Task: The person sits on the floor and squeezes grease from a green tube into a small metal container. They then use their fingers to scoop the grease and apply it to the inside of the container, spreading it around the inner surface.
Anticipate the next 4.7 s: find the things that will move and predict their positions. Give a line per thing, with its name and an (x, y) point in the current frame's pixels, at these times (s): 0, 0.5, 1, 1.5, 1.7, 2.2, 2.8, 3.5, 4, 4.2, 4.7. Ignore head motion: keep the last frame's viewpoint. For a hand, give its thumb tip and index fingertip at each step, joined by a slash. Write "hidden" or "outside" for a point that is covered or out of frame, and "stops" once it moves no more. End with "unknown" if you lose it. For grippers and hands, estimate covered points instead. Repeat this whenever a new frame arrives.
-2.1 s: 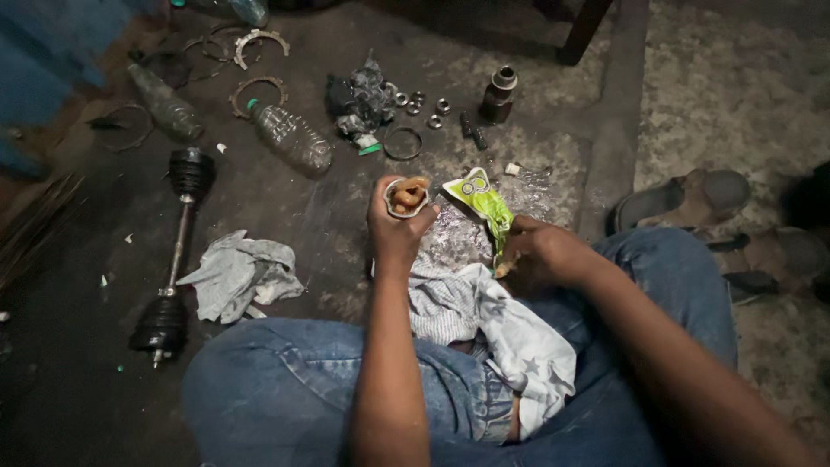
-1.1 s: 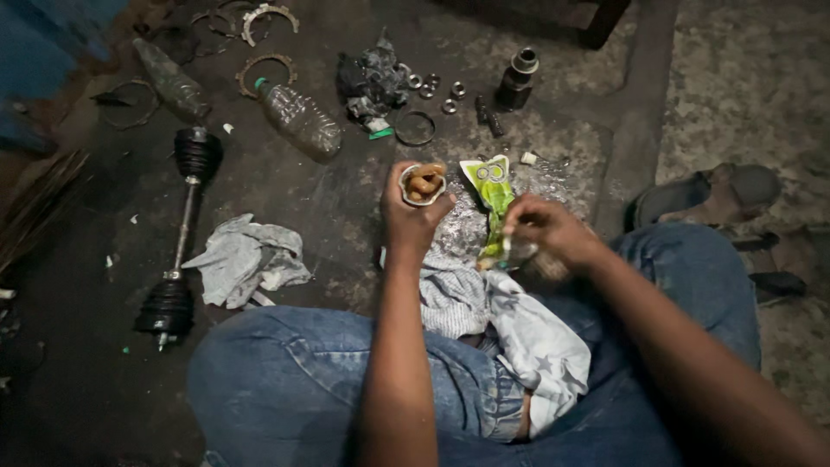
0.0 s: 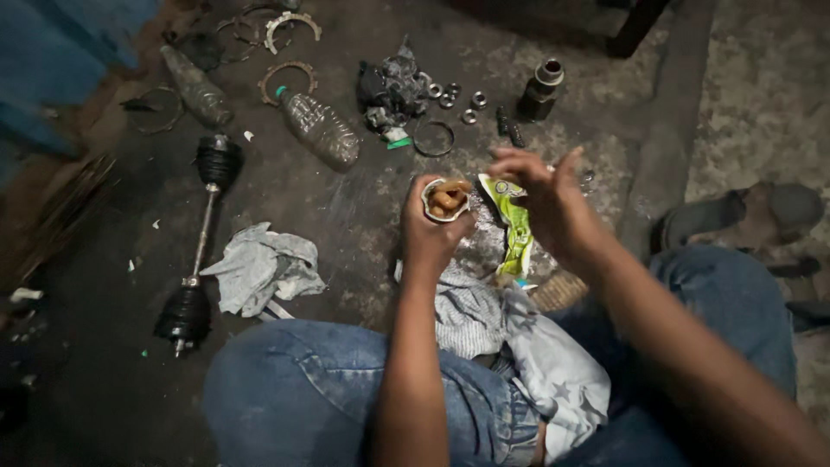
metal cup-shaped joint housing with shaft: (446, 201) (438, 204) (453, 202) (462, 205) (459, 203) (463, 205) (457, 208) (472, 201) (470, 211) (467, 211) (476, 212)
left hand: (476, 215)/(448, 186) (468, 213)/(443, 184) (479, 216)/(448, 182) (482, 223)/(449, 182) (479, 224)/(450, 182) (481, 222)/(456, 183) (476, 223)/(455, 185) (486, 216)/(456, 182) (487, 222)/(461, 188) (488, 223)/(465, 187) (491, 222)/(471, 186)
right hand: (583, 160)/(500, 183) (476, 245)/(456, 207) (505, 197)/(463, 175) (502, 197)/(446, 199) (511, 179)/(449, 203) (574, 151)/(505, 208) (484, 247)/(470, 209) (498, 207)/(462, 189) (508, 204)/(472, 219) (505, 199)/(470, 200) (540, 205)/(494, 194)

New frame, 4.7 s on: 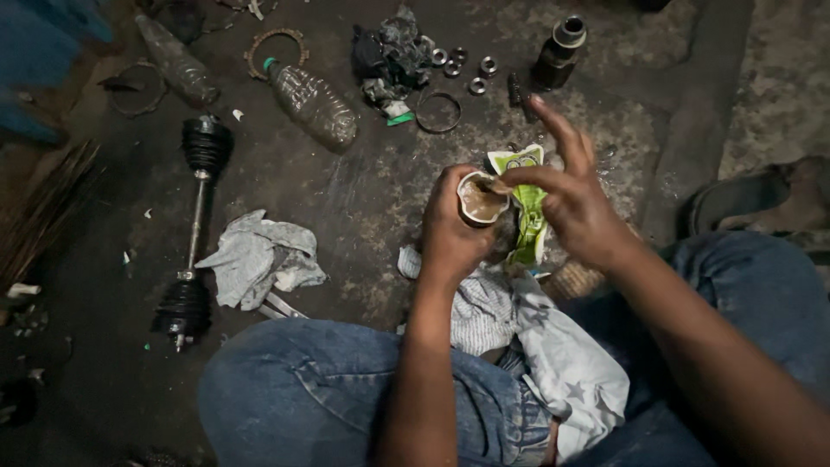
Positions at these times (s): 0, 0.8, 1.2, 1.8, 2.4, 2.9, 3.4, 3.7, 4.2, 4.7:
metal cup-shaped joint housing with shaft: (482, 200) (477, 199) (483, 202) (498, 208) (493, 209) (481, 202) (491, 212) (505, 220) (496, 207) (513, 213)
left hand: (499, 210)/(477, 171) (496, 221)/(480, 174) (503, 218)/(485, 174) (504, 224)/(493, 184) (512, 209)/(487, 176) (505, 209)/(476, 176) (509, 219)/(488, 182) (520, 225)/(499, 184) (510, 206)/(481, 179) (524, 223)/(495, 182)
right hand: (555, 198)/(503, 182) (545, 227)/(497, 186) (526, 206)/(489, 199) (584, 184)/(541, 167) (502, 281)/(487, 198) (521, 210)/(496, 187) (543, 252)/(499, 212) (551, 254)/(495, 214) (537, 221)/(523, 178) (533, 244)/(516, 202)

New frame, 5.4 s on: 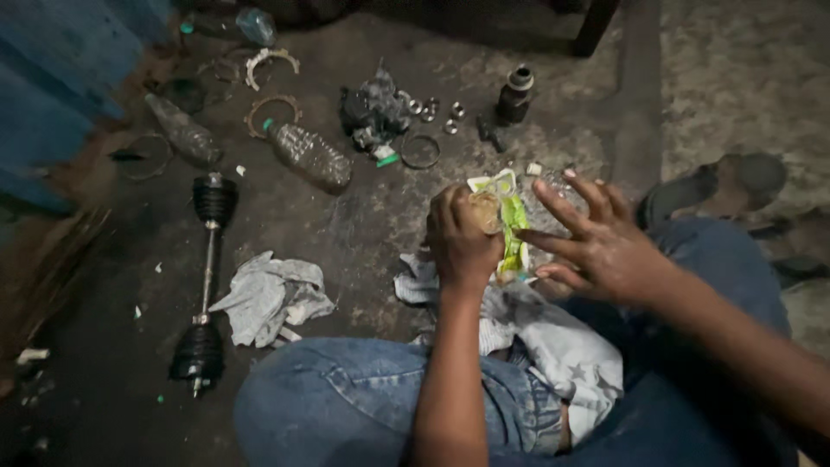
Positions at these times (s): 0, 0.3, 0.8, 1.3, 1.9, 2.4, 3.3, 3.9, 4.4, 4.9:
metal cup-shaped joint housing with shaft: (484, 214) (481, 208) (414, 196) (404, 199) (393, 234) (385, 263) stops
green grease tube: (511, 221) (511, 221) (508, 194) (533, 158) (534, 166) (518, 145) (525, 128) (390, 131) (365, 133) (369, 130)
left hand: (492, 216)/(467, 187) (488, 206)/(461, 184) (440, 185)/(397, 184) (437, 188)/(368, 185) (473, 185)/(440, 166) (480, 158)/(480, 146) (487, 143)/(486, 138) (334, 117)/(323, 126) (318, 114)/(313, 123) (325, 113)/(316, 124)
right hand: (535, 267)/(516, 224) (506, 269)/(490, 215) (495, 209)/(526, 158) (530, 159)/(519, 158) (503, 180)/(549, 111) (505, 155)/(500, 119) (513, 146)/(514, 127) (549, 158)/(550, 125) (564, 173)/(550, 145) (581, 172)/(559, 140)

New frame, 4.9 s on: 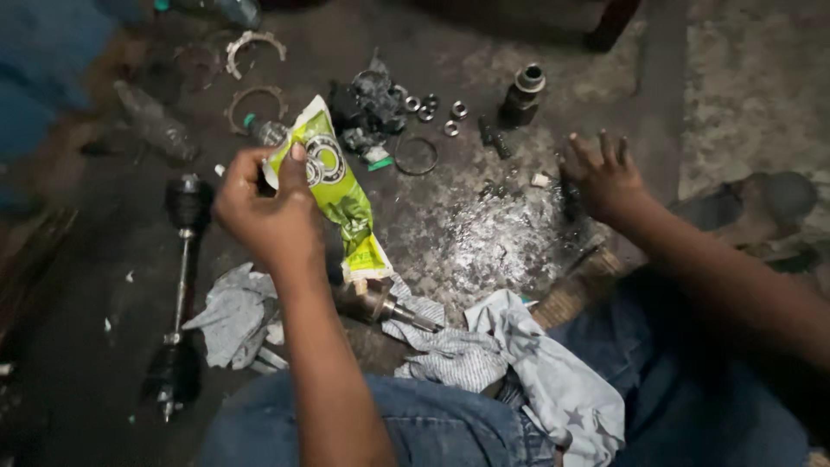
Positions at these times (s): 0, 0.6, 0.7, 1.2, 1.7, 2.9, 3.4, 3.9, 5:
green grease tube: (337, 192) (356, 201) (392, 214) (475, 206) (479, 244) (495, 236) hidden hidden (530, 175)
left hand: (296, 148)/(287, 160) (320, 154)/(310, 160) (365, 165)/(356, 170) (463, 167)/(466, 165) (476, 167)/(480, 162) (503, 145)/(508, 163) (491, 139)/(500, 156) (504, 137)/(507, 154) (502, 159)/(498, 126)
right hand: (581, 193)/(558, 158) (509, 269)/(492, 227) (500, 229)/(489, 176) (488, 171)/(469, 170) (477, 180)/(471, 191) (475, 231)/(455, 213) (447, 235)/(448, 195) (441, 232)/(467, 168) (467, 192)/(452, 196)

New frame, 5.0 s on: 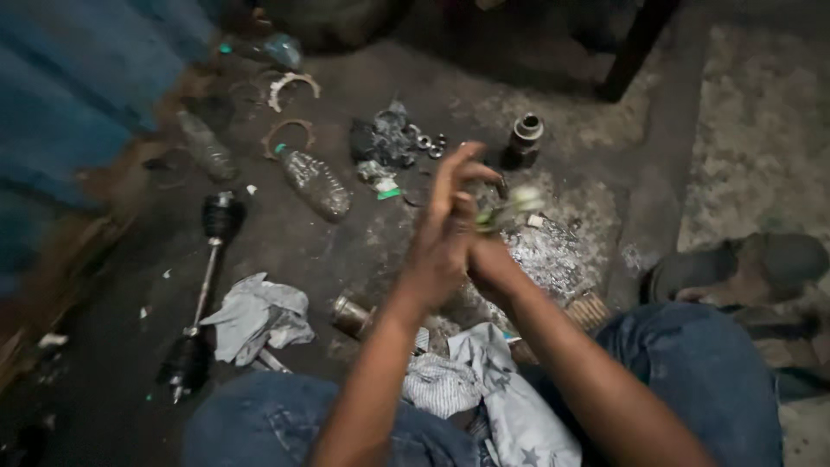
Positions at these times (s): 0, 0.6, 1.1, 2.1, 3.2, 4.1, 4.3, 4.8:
metal cup-shaped joint housing with shaft: (354, 318) (360, 310) (357, 295) (340, 261) (224, 325) (433, 297) (444, 302) (451, 308)
green grease tube: (499, 213) (515, 248) (528, 235) (571, 200) outside (557, 259) (546, 256) (516, 252)
striped cloth rag: (438, 383) (438, 383) (438, 383) (438, 383) (557, 279) (700, 383) stops
left hand: (446, 201)/(460, 168) (364, 295)/(364, 303) (380, 287)/(363, 298) (344, 246)/(330, 245) (228, 289)/(226, 279) (470, 308)/(434, 284) (480, 316)/(442, 285) (486, 326)/(449, 287)
right hand: (450, 223)/(437, 225) (520, 201)/(515, 218) (549, 184)/(542, 205) (592, 164)/(558, 162) (710, 306)/(701, 332) (610, 189)/(563, 223) (583, 197)/(559, 229) (517, 196)/(502, 220)

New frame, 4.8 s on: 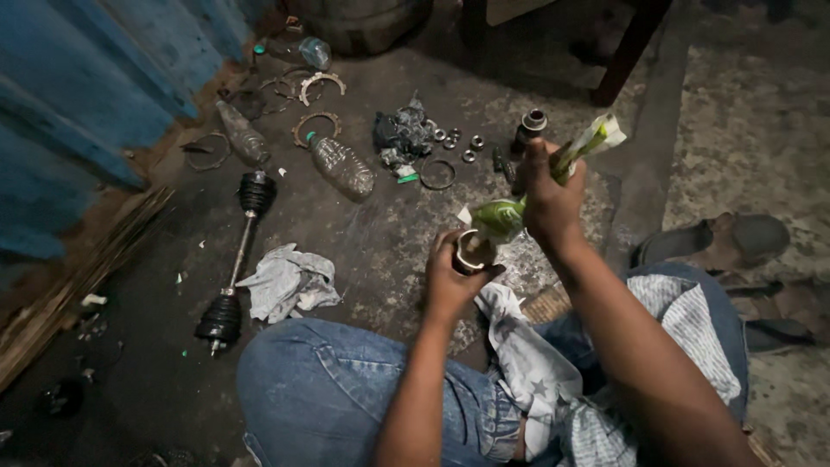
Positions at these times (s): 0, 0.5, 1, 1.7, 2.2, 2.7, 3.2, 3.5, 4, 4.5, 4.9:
metal cup-shaped joint housing with shaft: (473, 252) (461, 245) (462, 244) (442, 241) (442, 238) (451, 236) (453, 234) (456, 230) (458, 250) (466, 236) (466, 231)
green grease tube: (534, 192) (531, 191) (538, 197) (512, 217) (515, 202) (557, 186) (589, 163) (593, 161) (588, 165) (556, 159) (537, 164)
left hand: (502, 269)/(471, 235) (487, 261)/(461, 227) (489, 260)/(454, 229) (467, 252)/(440, 224) (470, 251)/(436, 218) (483, 249)/(445, 218) (479, 244)/(448, 203) (476, 243)/(439, 219) (468, 272)/(464, 230) (492, 257)/(464, 225) (493, 248)/(469, 222)
right hand: (538, 142)/(523, 168) (549, 141)/(534, 165) (548, 155)/(539, 178) (477, 234)/(501, 160) (485, 205)/(517, 170) (574, 156)/(539, 164) (598, 134)/(584, 136) (595, 137)/(588, 143) (587, 143)/(579, 145) (542, 166)/(561, 142) (511, 182)/(527, 151)

